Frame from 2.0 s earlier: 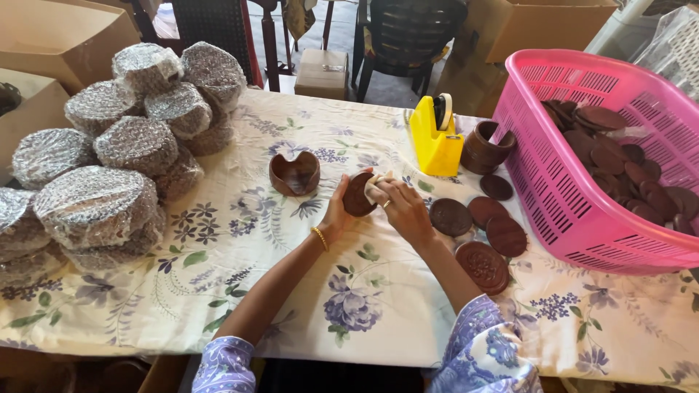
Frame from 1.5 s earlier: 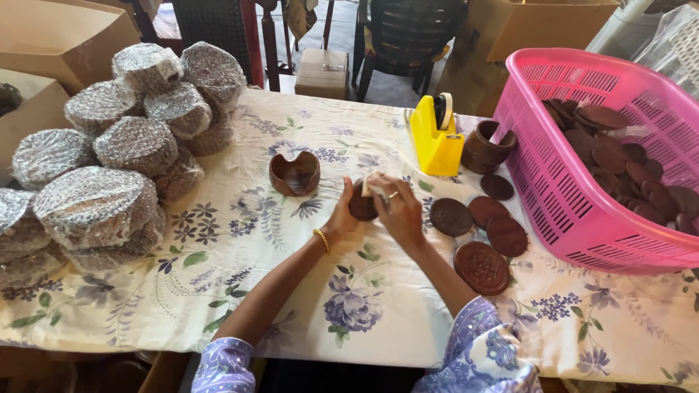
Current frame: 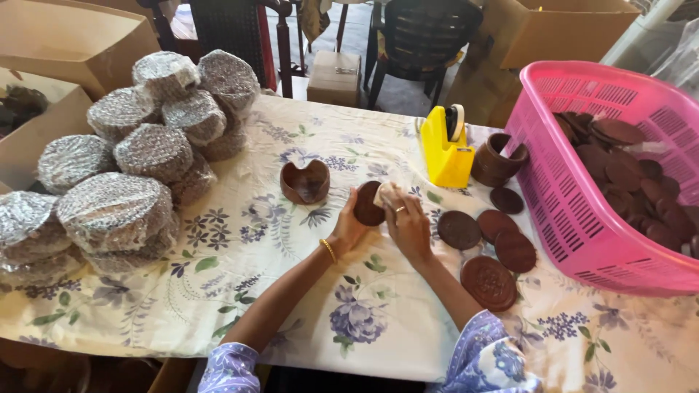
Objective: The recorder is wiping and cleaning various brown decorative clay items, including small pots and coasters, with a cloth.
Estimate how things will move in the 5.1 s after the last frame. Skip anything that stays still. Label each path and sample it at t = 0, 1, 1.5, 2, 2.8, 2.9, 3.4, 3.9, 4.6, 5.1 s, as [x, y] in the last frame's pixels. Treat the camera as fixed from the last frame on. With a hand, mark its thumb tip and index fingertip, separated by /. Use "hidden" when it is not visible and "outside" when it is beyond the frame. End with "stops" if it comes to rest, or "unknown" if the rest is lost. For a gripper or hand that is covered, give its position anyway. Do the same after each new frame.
small cream cloth: [386, 194] [375, 211] [373, 205] [388, 202] [380, 206] [376, 206] [379, 197] [383, 199] [362, 213] [372, 205]
left hand: [351, 188]/[381, 187] [357, 189]/[382, 183] [348, 185]/[379, 179] [361, 189]/[386, 183] [362, 192]/[386, 181] [362, 192]/[384, 182] [357, 190]/[376, 182] [349, 184]/[370, 174] [346, 185]/[372, 175] [350, 186]/[375, 177]
right hand: [385, 206]/[383, 195] [378, 217]/[373, 209] [369, 222]/[365, 206] [384, 205]/[392, 191] [382, 210]/[383, 198] [376, 211]/[376, 200] [373, 214]/[373, 195] [380, 212]/[378, 202] [363, 217]/[364, 205] [372, 212]/[371, 199]

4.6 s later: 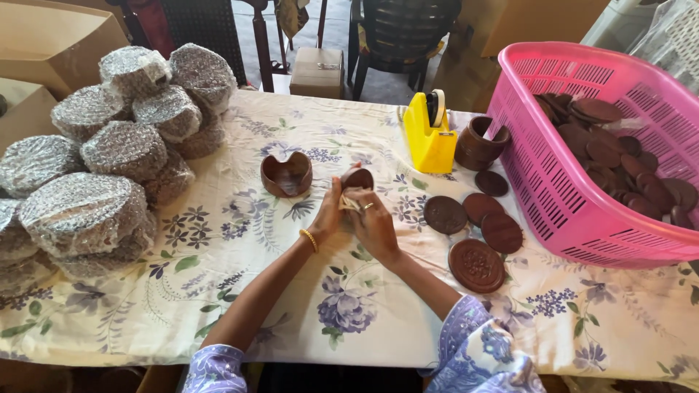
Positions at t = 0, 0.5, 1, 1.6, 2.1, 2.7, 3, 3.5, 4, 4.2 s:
round brown coaster: [356, 184] [359, 193] [362, 201] [369, 200] [364, 200] [365, 198] [360, 201] [365, 199] [371, 196] [370, 197]
small cream cloth: [351, 202] [360, 193] [374, 185] [397, 180] [374, 179] [378, 176] [367, 185] [380, 179] [389, 194] [388, 191]
left hand: [333, 175]/[358, 164] [337, 176]/[362, 165] [343, 179]/[367, 173] [372, 201]/[371, 182] [367, 205]/[367, 199] [369, 203]/[365, 195] [364, 205]/[362, 196] [366, 205]/[364, 194] [375, 204]/[366, 196] [375, 204]/[370, 194]
right hand: [351, 206]/[352, 193] [360, 201]/[359, 187] [370, 193]/[370, 180] [389, 182]/[393, 171] [372, 190]/[367, 171] [377, 193]/[371, 170] [367, 203]/[360, 180] [372, 202]/[374, 174] [383, 192]/[384, 174] [386, 196]/[384, 176]

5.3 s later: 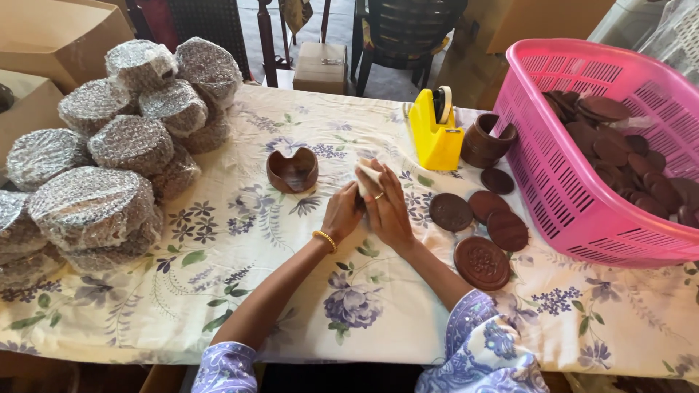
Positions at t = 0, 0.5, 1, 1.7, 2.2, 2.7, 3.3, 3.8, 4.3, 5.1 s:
round brown coaster: [360, 196] [365, 196] [366, 193] [362, 195] [357, 185] [363, 195] [367, 206] [371, 212] [358, 190] [363, 207]
small cream cloth: [368, 176] [382, 180] [384, 183] [383, 177] [381, 181] [380, 178] [381, 183] [373, 181] [383, 177] [374, 180]
left hand: [362, 200]/[364, 191] [366, 206]/[362, 189] [370, 201]/[361, 187] [366, 199]/[360, 185] [358, 182]/[348, 178] [360, 190]/[364, 182] [361, 187]/[369, 196] [365, 204]/[367, 201] [354, 184]/[361, 185] [360, 191]/[367, 197]
right hand: [367, 193]/[359, 171] [366, 200]/[377, 170] [377, 194]/[381, 168] [367, 201]/[374, 171] [370, 198]/[382, 164] [383, 189]/[375, 170] [384, 190]/[375, 176] [384, 194]/[371, 185] [378, 201]/[375, 173] [379, 201]/[368, 181]

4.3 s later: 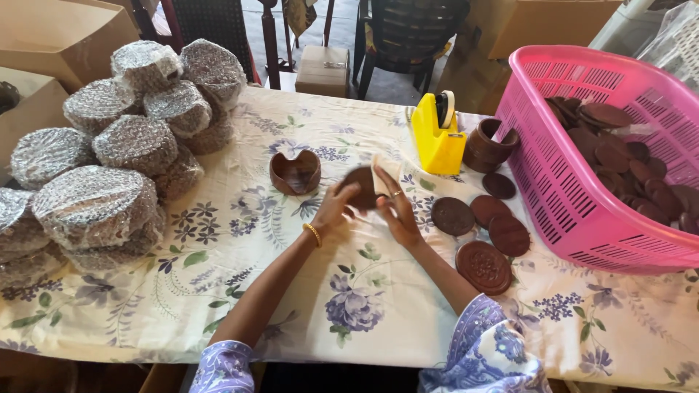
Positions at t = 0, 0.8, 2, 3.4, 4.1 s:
round brown coaster: [359, 189] [364, 207] [354, 179] [351, 181] [353, 200]
left hand: [355, 183]/[362, 184] [361, 190]/[367, 197] [346, 174]/[355, 180] [343, 174]/[351, 173] [351, 189]/[356, 188]

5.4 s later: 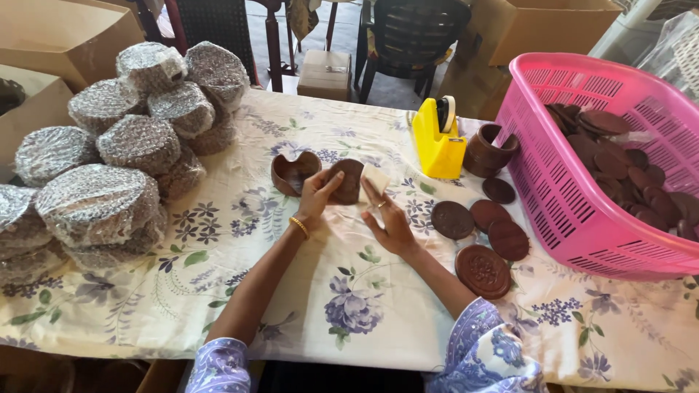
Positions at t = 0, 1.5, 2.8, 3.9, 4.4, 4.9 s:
round brown coaster: [345, 181] [350, 180] [350, 194] [347, 201] [362, 202] [358, 194]
small cream cloth: [374, 184] [376, 185] [357, 190] [358, 196] [380, 183] [379, 185]
left hand: [343, 179]/[350, 176] [347, 181]/[354, 178] [356, 185]/[370, 175] [332, 176]/[374, 182] [341, 178]/[374, 184] [333, 174]/[370, 179]
right hand: [363, 211]/[364, 180] [366, 208]/[369, 178] [354, 225]/[358, 186] [358, 212]/[349, 191] [375, 197]/[368, 172] [374, 197]/[368, 173]

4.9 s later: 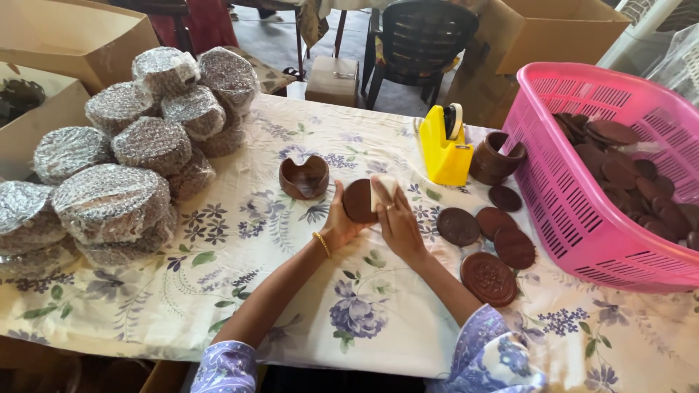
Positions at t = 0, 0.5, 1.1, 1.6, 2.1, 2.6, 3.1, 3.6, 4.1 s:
round brown coaster: [362, 201] [370, 208] [385, 204] [370, 216] [364, 217] [370, 212] [380, 208] [362, 206] [375, 200]
small cream cloth: [382, 192] [386, 195] [375, 198] [377, 194] [365, 201] [383, 193] [402, 201] [377, 192] [388, 198]
left hand: [337, 180]/[373, 185] [344, 189]/[378, 194] [346, 184]/[373, 186] [360, 190]/[377, 200] [371, 204]/[380, 205] [378, 216]/[378, 206] [386, 217]/[380, 208] [373, 210]/[368, 201] [377, 208]/[373, 196]
right hand: [377, 204]/[371, 180] [381, 202]/[377, 185] [355, 222]/[350, 200] [370, 207]/[366, 186] [364, 214]/[355, 189] [379, 202]/[377, 186] [403, 191]/[393, 191] [372, 211]/[363, 186] [377, 215]/[381, 188]

